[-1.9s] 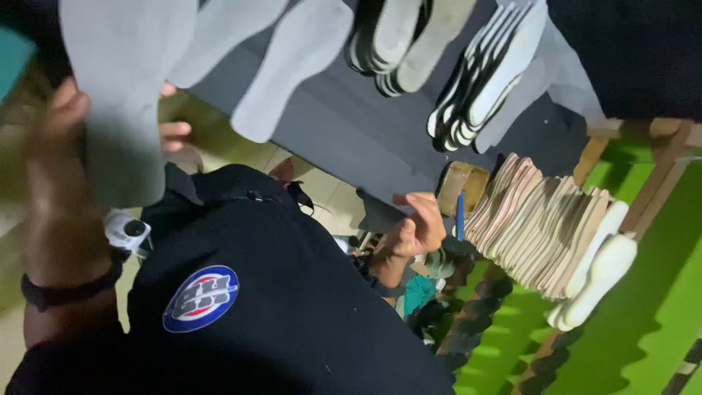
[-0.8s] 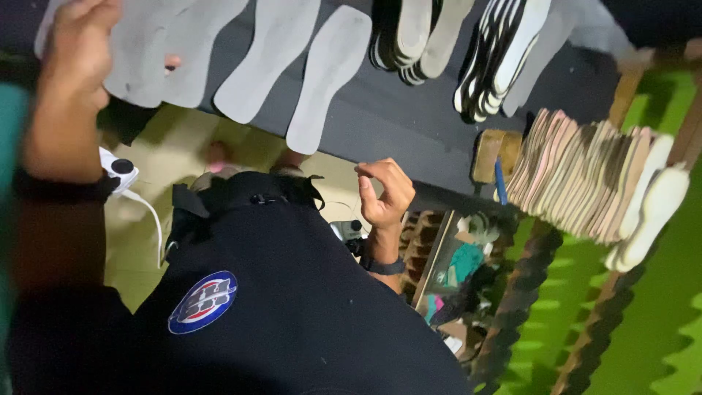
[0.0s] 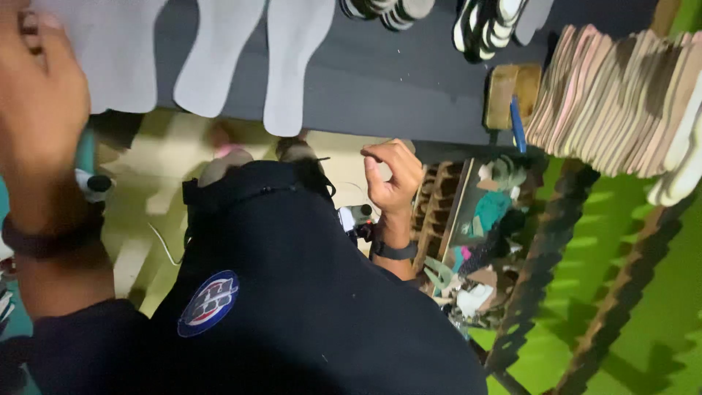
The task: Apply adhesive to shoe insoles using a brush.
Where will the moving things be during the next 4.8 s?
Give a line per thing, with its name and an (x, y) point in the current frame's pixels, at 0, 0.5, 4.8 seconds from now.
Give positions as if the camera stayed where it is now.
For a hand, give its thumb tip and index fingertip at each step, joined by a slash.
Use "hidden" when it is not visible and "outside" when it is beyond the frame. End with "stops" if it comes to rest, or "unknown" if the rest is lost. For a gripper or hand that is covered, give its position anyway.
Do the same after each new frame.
left hand: (43, 45)/(44, 20) (229, 80)/(234, 69) (374, 145)/(377, 131)
right hand: (370, 154)/(370, 152) (440, 168)/(440, 167) unknown

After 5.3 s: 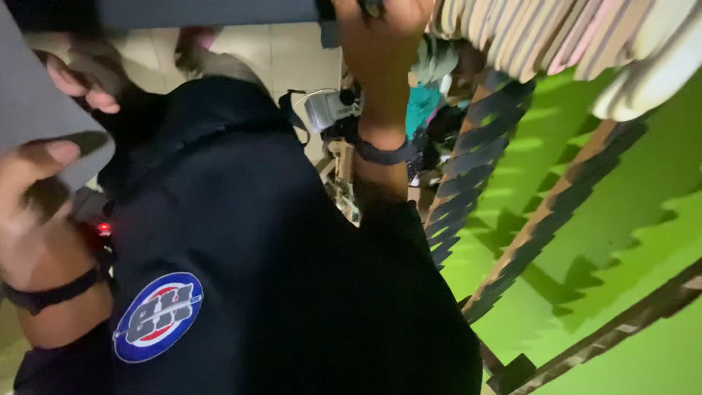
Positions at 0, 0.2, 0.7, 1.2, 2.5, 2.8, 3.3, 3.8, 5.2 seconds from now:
gray insole: (33, 99) (15, 86) outside outside outside outside outside outside outside
blue-handled brush: hidden outside outside outside (332, 30) hidden hidden outside outside
left hand: (79, 151)/(74, 118) (39, 121)/(60, 101) outside outside outside outside outside unknown

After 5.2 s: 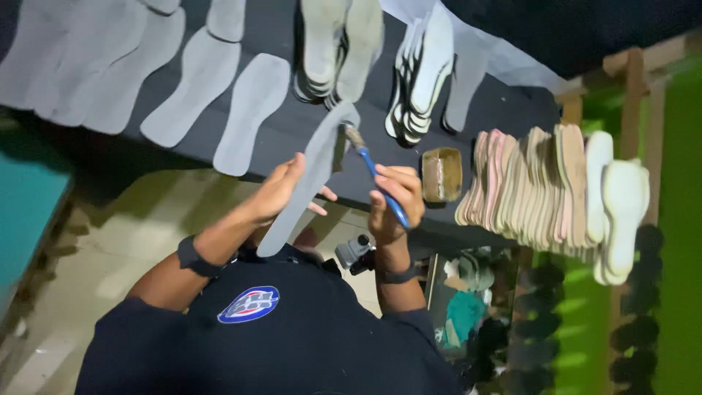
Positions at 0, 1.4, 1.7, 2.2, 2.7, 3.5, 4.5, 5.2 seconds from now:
gray insole: (313, 176) (343, 147) (342, 133) (349, 146) (341, 148) (333, 138) (322, 143) (328, 146)
blue-handled brush: (373, 172) (417, 153) (378, 173) (424, 154) (416, 168) (386, 177) (451, 150) (418, 150)
left hand: (299, 154)/(331, 164) (324, 121)/(355, 136) (324, 108)/(356, 124) (331, 127)/(361, 132) (326, 130)/(355, 133) (310, 122)/(348, 117) (301, 126)/(332, 127) (316, 134)/(333, 131)
right hand: (368, 193)/(376, 179) (401, 173)/(415, 164) (368, 188)/(380, 182) (415, 173)/(425, 165) (415, 179)/(419, 172) (385, 186)/(389, 178) (449, 150)/(454, 147) (413, 152)/(419, 145)

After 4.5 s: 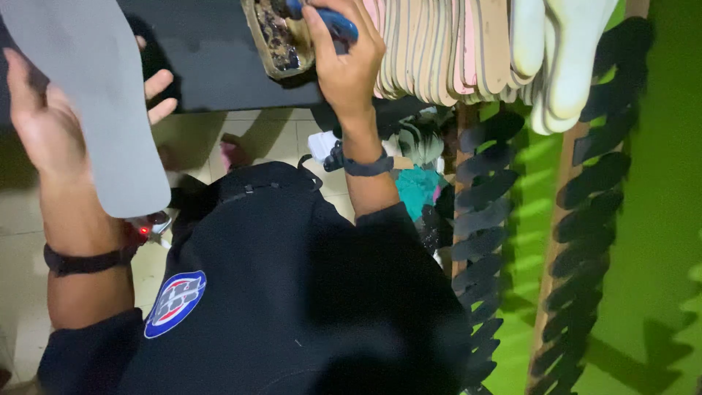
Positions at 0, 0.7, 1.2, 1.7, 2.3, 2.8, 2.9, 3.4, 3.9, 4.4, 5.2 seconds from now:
gray insole: (101, 88) (109, 90) (89, 107) (142, 77) (131, 86) (99, 86) (105, 89) (116, 76) (131, 84) (133, 88) (88, 97)
blue-handled brush: (313, 13) (280, 31) (278, 74) (220, 81) (206, 84) (189, 167) (193, 159) (176, 134) (201, 86) (191, 150) (297, 69)
left hand: (12, 80)/(111, 51) (37, 87)/(123, 56) (18, 109)/(111, 67) (76, 82)/(164, 71) (50, 73)/(148, 72) (3, 71)/(100, 34) (4, 66)/(94, 28) (56, 64)/(88, 25) (78, 77)/(120, 45) (60, 70)/(139, 45) (20, 95)/(98, 57)
right hand: (310, 13)/(316, 5) (275, 38)/(276, 23) (281, 77)/(280, 63) (245, 119)/(251, 95) (214, 119)/(212, 96) (203, 192)/(195, 172) (209, 177)/(201, 155) (190, 171)/(187, 146) (206, 115)/(202, 87) (200, 171)/(189, 149) (304, 78)/(298, 64)

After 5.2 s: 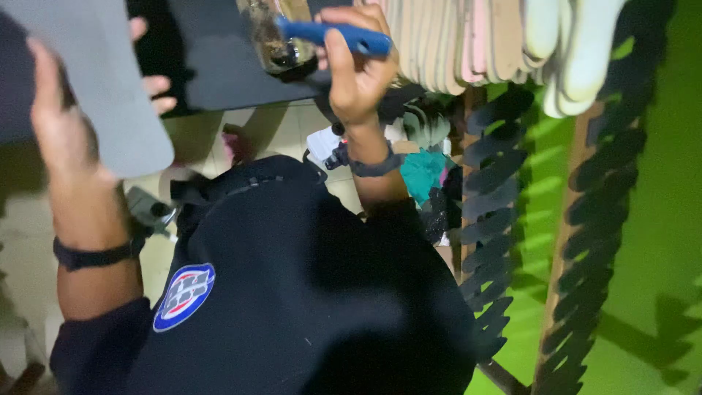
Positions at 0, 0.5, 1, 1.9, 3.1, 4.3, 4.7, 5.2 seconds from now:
gray insole: (101, 66) (98, 76) (110, 105) (145, 114) (101, 114) (111, 95) (144, 93) (146, 82)
blue-handled brush: (318, 33) (291, 29) (303, 43) (324, 96) (182, 197) (178, 166) (213, 128) (200, 154)
left hand: (34, 62)/(109, 22) (50, 87)/(118, 57) (70, 106)/(121, 77) (103, 118)/(139, 93) (30, 89)/(119, 58) (46, 81)/(132, 47) (90, 91)/(167, 75) (103, 84)/(165, 69)
right hand: (324, 44)/(318, 28) (285, 38)/(288, 19) (298, 46)/(303, 30) (341, 103)/(343, 85) (205, 210)/(199, 193) (188, 199)/(190, 179) (227, 157)/(233, 127) (207, 181)/(206, 162)

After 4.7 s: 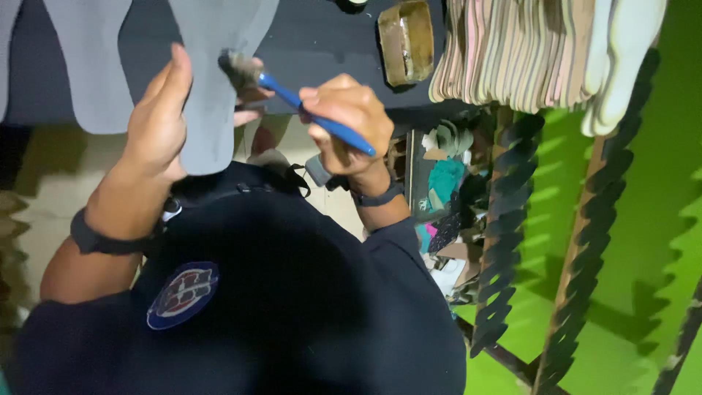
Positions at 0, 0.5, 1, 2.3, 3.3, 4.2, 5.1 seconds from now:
gray insole: (216, 60) (216, 50) (215, 51) (294, 58) (283, 78) (254, 83) (262, 80)
blue-handled brush: (294, 100) (273, 124) (285, 107) (457, 112) (423, 56) (425, 61) (426, 65)
left hand: (172, 51)/(235, 47) (182, 47)/(231, 40) (182, 51)/(221, 45) (279, 63)/(296, 48) (278, 84)/(276, 69) (239, 94)/(247, 84) (247, 93)/(254, 81)
right hand: (304, 129)/(311, 102) (273, 152)/(279, 133) (280, 136)/(290, 117) (476, 126)/(476, 110) (415, 68)/(427, 55) (417, 74)/(427, 63) (421, 75)/(431, 63)

